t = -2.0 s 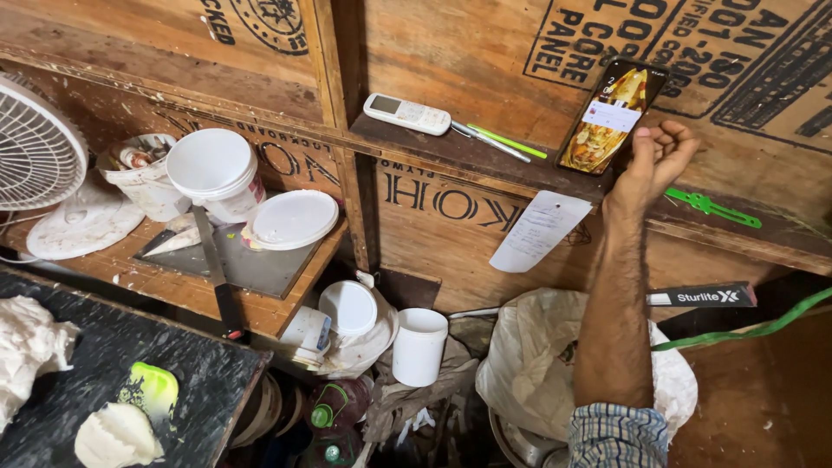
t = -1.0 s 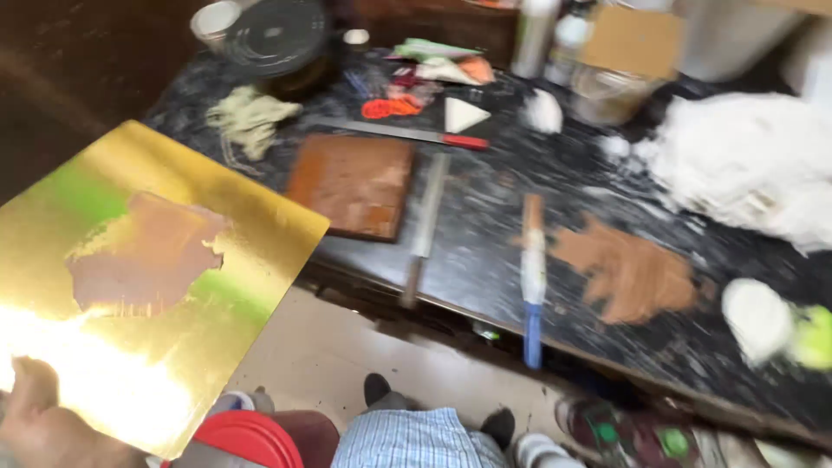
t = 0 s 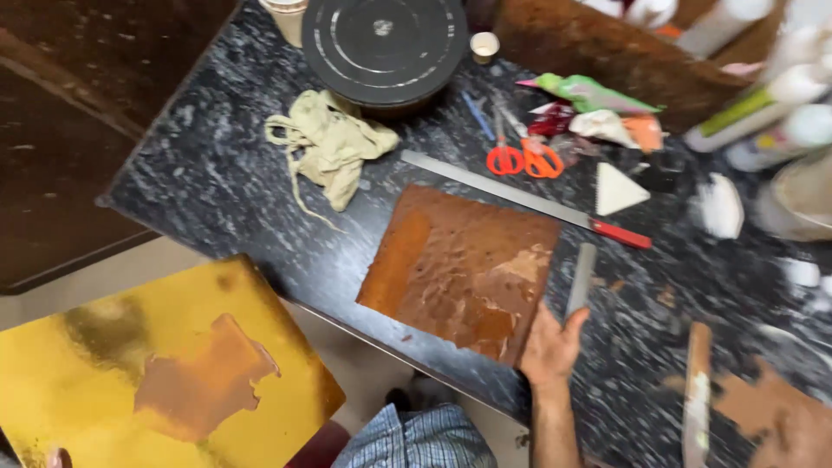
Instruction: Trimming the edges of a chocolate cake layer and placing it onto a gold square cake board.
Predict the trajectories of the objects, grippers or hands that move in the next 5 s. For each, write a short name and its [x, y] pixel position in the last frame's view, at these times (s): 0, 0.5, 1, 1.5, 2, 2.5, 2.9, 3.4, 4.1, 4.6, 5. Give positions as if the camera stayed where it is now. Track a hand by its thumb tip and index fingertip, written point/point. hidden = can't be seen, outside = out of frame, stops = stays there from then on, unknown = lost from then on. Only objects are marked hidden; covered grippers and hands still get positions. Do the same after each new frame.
gold square cake board: [246, 372] [289, 328] [353, 264] [330, 275] [402, 281] [419, 284] [420, 289] [418, 295] [413, 294] [413, 300] [396, 292]
square chocolate cake layer: [459, 273] [461, 253] [508, 277] [371, 271] [410, 277] [423, 283] [421, 286] [418, 290] [412, 293] [412, 300] [401, 292]
long wooden-handled knife: [575, 325] [575, 325] [575, 325] [575, 325] [575, 325] [575, 325] [575, 325] [575, 325] [576, 368] [586, 356] [591, 340]
right hand: [576, 305]/[513, 280] [530, 286]/[492, 272] [538, 267]/[507, 253] [380, 254]/[409, 233] [474, 319]/[504, 282] [479, 313]/[512, 275] [475, 312]/[508, 276] [484, 322]/[513, 291] [549, 453]/[589, 422] [571, 442]/[603, 419] [482, 341]/[497, 316]

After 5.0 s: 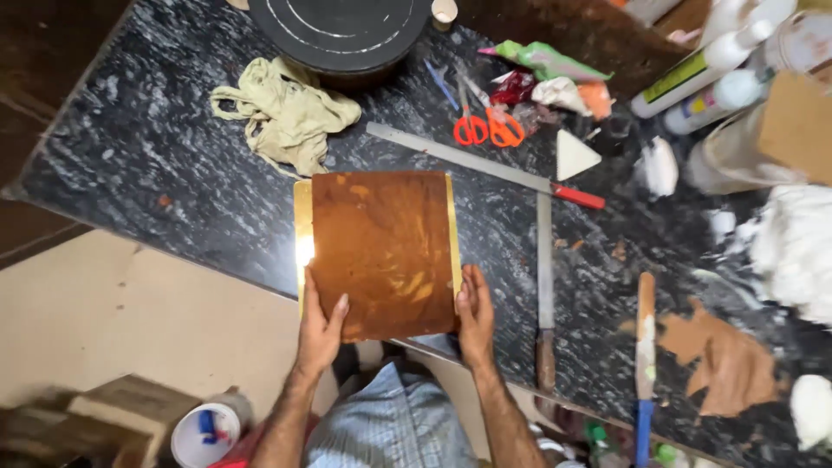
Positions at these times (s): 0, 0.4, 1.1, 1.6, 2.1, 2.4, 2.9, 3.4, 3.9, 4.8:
gold square cake board: [377, 255] [394, 251] stops
square chocolate cake layer: [382, 255] [400, 248] stops
long red-handled knife: [485, 165] [485, 165] [540, 222] [445, 259] [457, 269] [459, 244] [476, 243] [507, 283] [482, 276] [483, 247]
left hand: [347, 305]/[311, 270] [402, 281]/[361, 235] [457, 236]/[435, 197] [423, 246]/[413, 207] [436, 247]/[421, 206] [434, 246]/[421, 205] [437, 262]/[422, 218] [449, 148]/[421, 117] [474, 223]/[472, 189] [475, 225]/[474, 192]
right hand: [463, 296]/[475, 272] [532, 249]/[531, 235] [576, 292]/[579, 270] [462, 373]/[460, 334] [471, 372]/[473, 339] [476, 349]/[477, 319] [487, 338]/[491, 308] [494, 372]/[500, 375] [476, 368]/[486, 373] [478, 348]/[486, 347]

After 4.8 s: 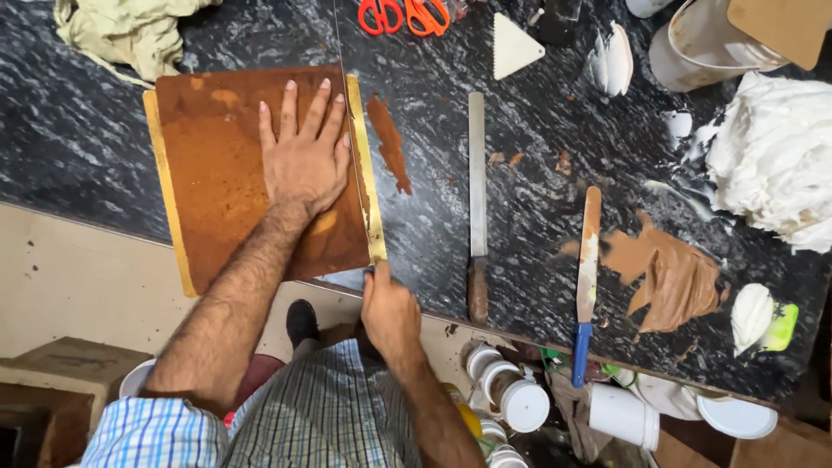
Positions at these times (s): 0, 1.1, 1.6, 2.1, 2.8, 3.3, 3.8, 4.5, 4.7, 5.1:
gold square cake board: [264, 179] [272, 184] [278, 192] [277, 189] [262, 179] stops
square chocolate cake layer: [263, 175] [263, 180] [282, 191] [276, 185] [253, 172] stops
long red-handled knife: [359, 169] [373, 235] [441, 216] [432, 171] [419, 196] [372, 216] [368, 222] [377, 205] [372, 251] [402, 243]
pale green cloth rag: [123, 29] [123, 29] outside outside stops
chocolate cake trimmings: [387, 143] [387, 143] [461, 138] stops
left hand: [345, 142]/[339, 98] [336, 139]/[325, 100] outside [171, 119]/[177, 105] [329, 223]/[317, 152] [365, 161]/[367, 118] [364, 161]/[365, 117] [367, 196]/[369, 151] stops
right hand: [368, 285]/[380, 282] [383, 341]/[392, 335] [416, 302]/[436, 307] [367, 234]/[355, 240] [407, 292]/[435, 278] [359, 321]/[368, 321] [355, 335]/[364, 338] [356, 302]/[366, 302] [354, 346]/[367, 340] [381, 337]/[393, 333]

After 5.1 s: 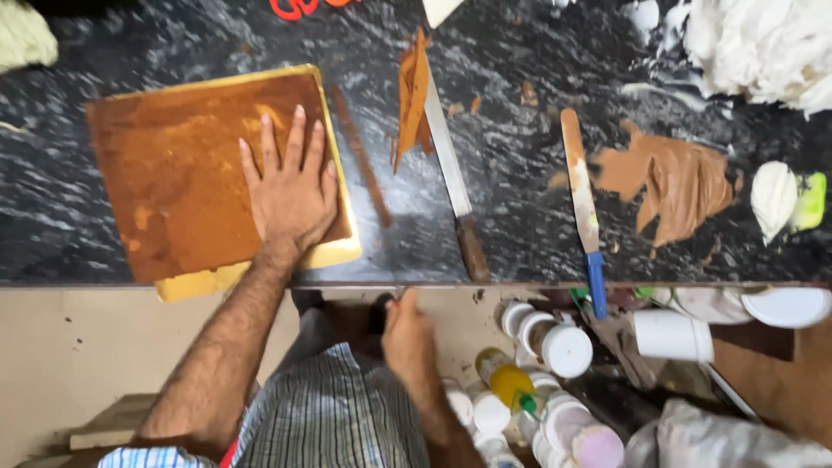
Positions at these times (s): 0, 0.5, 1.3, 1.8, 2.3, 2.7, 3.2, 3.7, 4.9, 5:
gold square cake board: [231, 181] [245, 186] [233, 158] [224, 153] stops
square chocolate cake layer: [218, 175] [228, 181] [219, 154] [207, 149] stops
long red-handled knife: [383, 208] [396, 158] [377, 144] [418, 161] [358, 190] [301, 210] [313, 223] [294, 227] [199, 235] [207, 273]
thin strip of cake edge: [363, 156] [396, 140] stops
left hand: [335, 170]/[321, 125] [280, 175]/[254, 115] [210, 195]/[126, 169] [322, 167]/[269, 112] [297, 184]/[274, 136] [275, 175]/[248, 131] [272, 173]/[242, 128] [276, 175]/[243, 129] [171, 204]/[113, 160] [164, 201]/[105, 158]
right hand: [389, 305]/[401, 300] [337, 284]/[343, 271] [418, 214]/[430, 176] [440, 249]/[455, 227] [390, 266]/[380, 286] [355, 283]/[353, 308] [352, 294]/[352, 320] [328, 303]/[324, 328] [247, 314]/[246, 337] [249, 332]/[249, 356]

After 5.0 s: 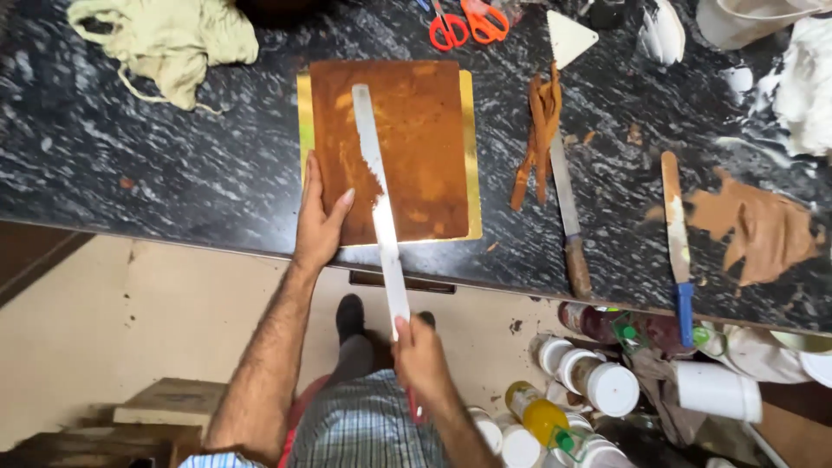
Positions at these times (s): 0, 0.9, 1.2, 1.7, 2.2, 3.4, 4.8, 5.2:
long red-handled knife: [387, 252] [546, 222] [555, 224] [543, 205] [448, 216] [470, 186] [464, 218] [500, 212]
left hand: [350, 191]/[312, 152] [462, 171]/[409, 119] [537, 146]/[499, 90] [526, 157]/[519, 109] [429, 158]/[421, 119] [466, 143]/[464, 107] [468, 143]/[464, 107] [325, 172]/[267, 176]
right hand: [398, 312]/[393, 335] [530, 289]/[529, 272] [539, 285]/[542, 265] [523, 293]/[538, 264] [458, 315]/[459, 278] [471, 279]/[476, 273] [470, 305]/[473, 303] [496, 282]/[501, 283]

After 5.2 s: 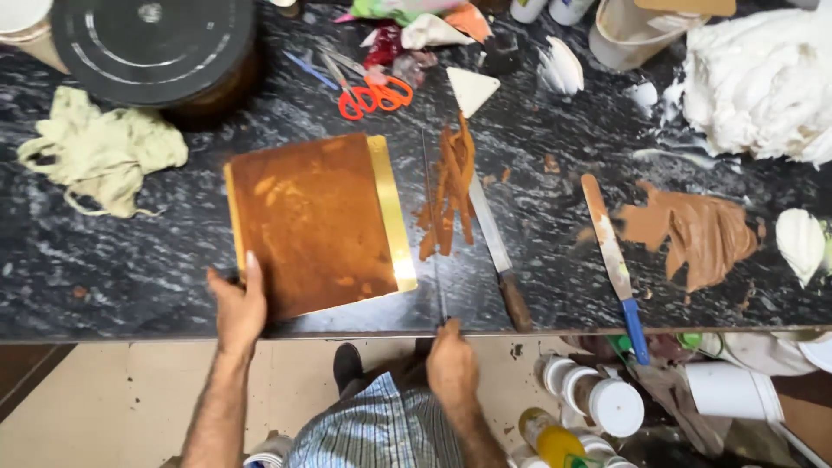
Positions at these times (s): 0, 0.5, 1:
gold square cake board: [321, 226] [307, 231] [262, 251]
square chocolate cake layer: [312, 225] [341, 224] [298, 227]
long red-handled knife: [437, 260] [429, 236] [429, 236]
left hand: [252, 254]/[207, 263] [249, 214]/[285, 210] [217, 242]/[242, 227]
right hand: [441, 330]/[448, 329] [300, 255]/[307, 203] [238, 179]/[243, 118]

